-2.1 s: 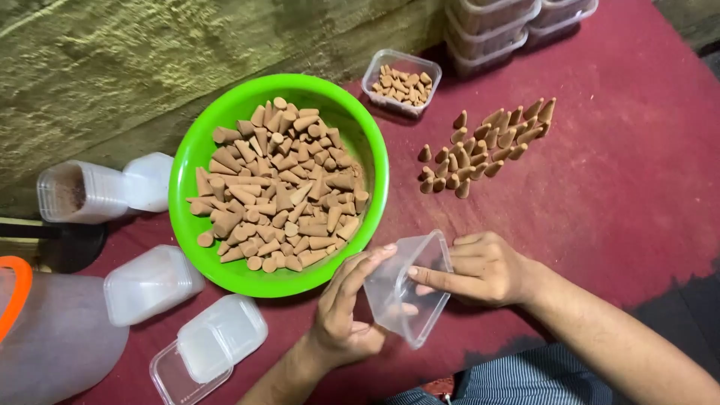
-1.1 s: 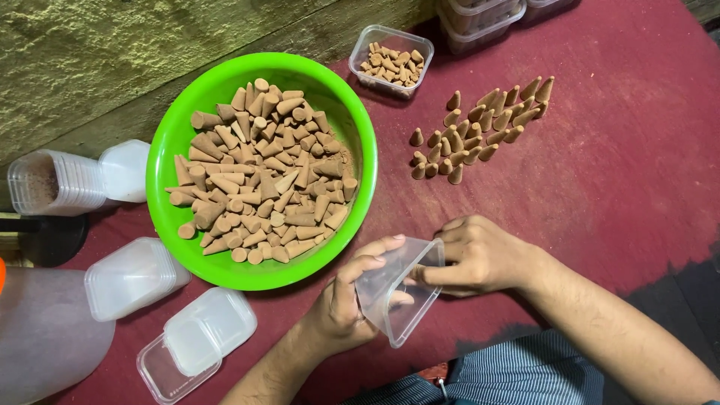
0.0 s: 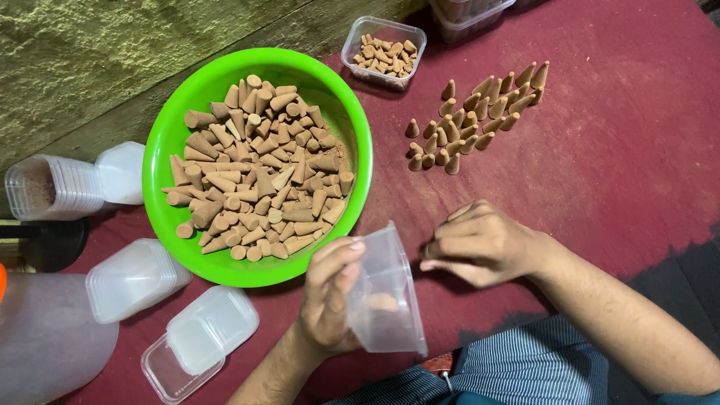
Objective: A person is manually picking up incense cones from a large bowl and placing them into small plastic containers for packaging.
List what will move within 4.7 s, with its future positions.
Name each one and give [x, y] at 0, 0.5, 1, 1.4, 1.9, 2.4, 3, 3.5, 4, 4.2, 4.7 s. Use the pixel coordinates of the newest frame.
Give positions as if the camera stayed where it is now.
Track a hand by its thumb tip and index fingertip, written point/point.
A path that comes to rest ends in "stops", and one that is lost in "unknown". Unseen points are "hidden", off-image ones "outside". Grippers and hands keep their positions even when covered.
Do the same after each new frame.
empty clear plastic container: [386, 292] [374, 296] [378, 289] [375, 284] [376, 289] [378, 287] [394, 281] [387, 280] [396, 275] [401, 285] [412, 276]
left hand: [391, 328]/[351, 266] [393, 315]/[336, 257] [398, 302]/[352, 255] [394, 295]/[350, 262] [399, 299]/[346, 268] [402, 299]/[349, 259] [399, 283]/[366, 267] [348, 273]/[356, 270] [361, 270]/[363, 263] [391, 292]/[369, 264] [396, 335]/[366, 245]
right hand: [422, 267]/[421, 262] [425, 249]/[448, 247] [428, 241]/[400, 238] [436, 268]/[404, 270] [469, 252]/[424, 238] [433, 241]/[413, 238] [419, 283]/[383, 265] [431, 310]/[385, 289] [432, 288]/[413, 282] [437, 260]/[443, 256] [433, 264]/[454, 247]

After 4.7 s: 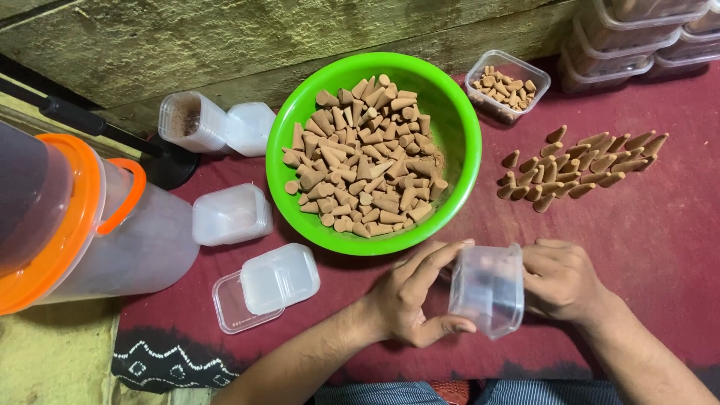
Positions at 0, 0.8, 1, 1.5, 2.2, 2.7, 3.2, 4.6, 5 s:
empty clear plastic container: [487, 289] [468, 275] [464, 273] [450, 282] [449, 273] [480, 281] [465, 288] [461, 290] [453, 285]
left hand: [475, 331]/[463, 244] [449, 280]/[461, 222] [444, 284]/[451, 218] [427, 310]/[419, 234] [417, 298]/[418, 222] [453, 293]/[459, 227] [450, 285]/[464, 233] [434, 293]/[456, 237] [423, 284]/[445, 229]
right hand: [503, 287]/[526, 279] [505, 261]/[486, 246] [504, 267]/[476, 257] [500, 300]/[464, 285] [495, 273]/[492, 260] [505, 254]/[487, 241] [503, 264]/[474, 250] [495, 320]/[460, 310] [490, 292]/[463, 300]

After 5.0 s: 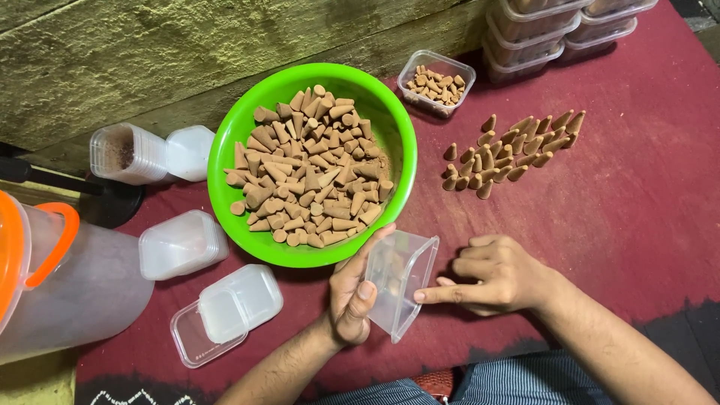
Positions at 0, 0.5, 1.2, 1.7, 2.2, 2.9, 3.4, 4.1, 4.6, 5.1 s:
empty clear plastic container: [399, 282] [401, 279] [401, 287] [420, 279] [415, 283] [412, 273] [414, 279] [413, 281] [408, 287] [395, 294]
left hand: [368, 287]/[388, 229] [372, 281]/[390, 225] [364, 289]/[392, 229] [383, 259]/[425, 236] [433, 316]/[409, 241] [414, 305]/[411, 272] [403, 286]/[408, 281] [403, 291]/[413, 282] [402, 310]/[388, 291] [383, 322]/[394, 274]
right hand: [439, 283]/[413, 295] [452, 251]/[436, 243] [442, 270]/[487, 266] [454, 252]/[436, 252] [438, 286]/[419, 276] [443, 263]/[416, 271] [449, 234]/[436, 243] [438, 279]/[412, 273] [442, 304]/[405, 292] [446, 312]/[409, 305]

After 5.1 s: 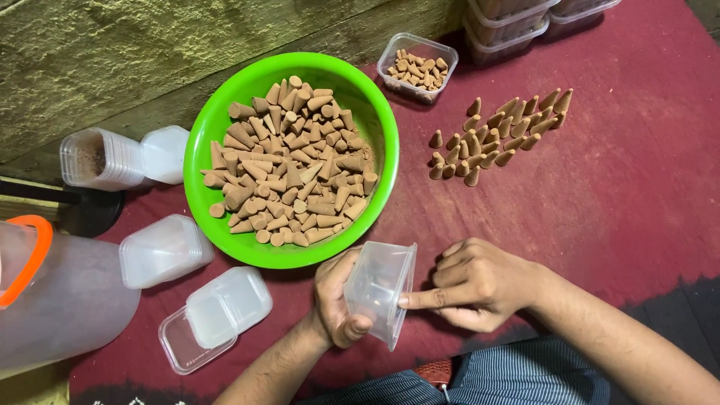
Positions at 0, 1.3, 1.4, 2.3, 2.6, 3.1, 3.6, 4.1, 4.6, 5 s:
empty clear plastic container: [380, 292] [378, 287] [373, 279] [394, 289] [391, 280] [398, 284] [477, 378] hidden hidden hidden
left hand: [366, 324]/[380, 270] [372, 307]/[383, 261] [376, 326]/[375, 253] [381, 308]/[391, 225] [367, 274]/[404, 228] [375, 262]/[412, 287] [393, 258]/[418, 253] [454, 342]/[456, 317] [428, 304]/[435, 305] [391, 315]/[394, 315]
right hand: [433, 308]/[395, 302] [435, 320]/[400, 296] [437, 320]/[401, 294] [441, 239]/[414, 239] [445, 228]/[414, 239] [442, 228]/[412, 243] [424, 258]/[426, 252] [429, 250]/[417, 239] stops

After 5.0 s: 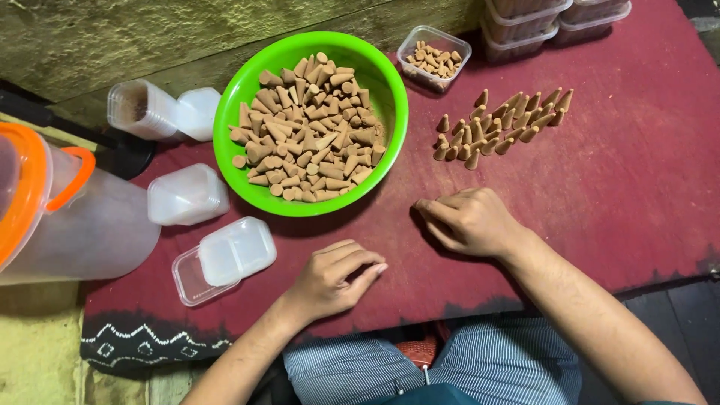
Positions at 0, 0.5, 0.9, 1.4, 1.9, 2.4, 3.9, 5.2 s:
left hand: [383, 265]/[386, 265] [366, 347]/[360, 348] [336, 312]/[326, 309] [316, 314]/[308, 304] [318, 316]/[308, 306] [311, 316]/[302, 309] [311, 320]/[304, 314] [398, 322]/[391, 318]
right hand: [429, 220]/[418, 207] [423, 223]/[419, 214] [427, 225]/[417, 212] [426, 228]/[429, 223] [427, 226]/[417, 214] [427, 226]/[416, 217] [429, 227]/[419, 216] [408, 325]/[410, 328]

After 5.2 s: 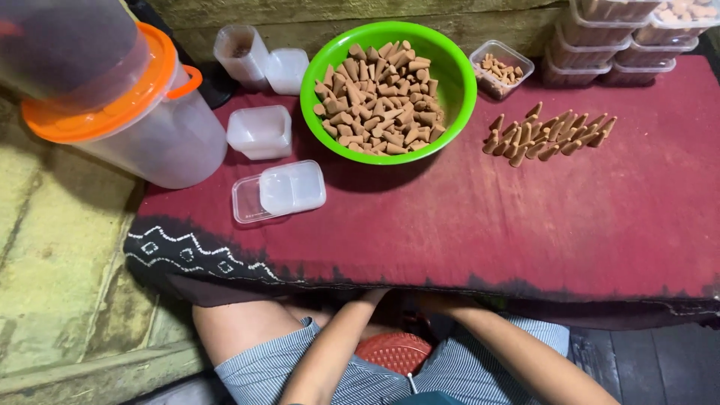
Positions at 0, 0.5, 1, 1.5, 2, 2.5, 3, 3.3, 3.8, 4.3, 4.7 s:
empty clear plastic container: hidden hidden hidden hidden [476, 314] [490, 310] [521, 329] [522, 304] [471, 219] [472, 173] [484, 146]
left hand: [406, 305]/[398, 302] [414, 335]/[399, 316] [419, 308]/[410, 293] [455, 331]/[444, 315] [462, 301]/[447, 313] [484, 305]/[486, 302] [510, 347]/[539, 321] [524, 326]/[526, 302] [451, 245]/[451, 179] [478, 205]/[467, 139] [464, 133]/[479, 109]
right hand: [414, 311]/[414, 316] [431, 351]/[419, 307] [437, 324]/[426, 297] [470, 320]/[471, 320] [485, 332]/[488, 310] [486, 321]/[499, 308] [514, 361]/[542, 311] [522, 351]/[550, 299] [471, 250]/[494, 219] [467, 204]/[474, 205] [468, 186]/[493, 192]

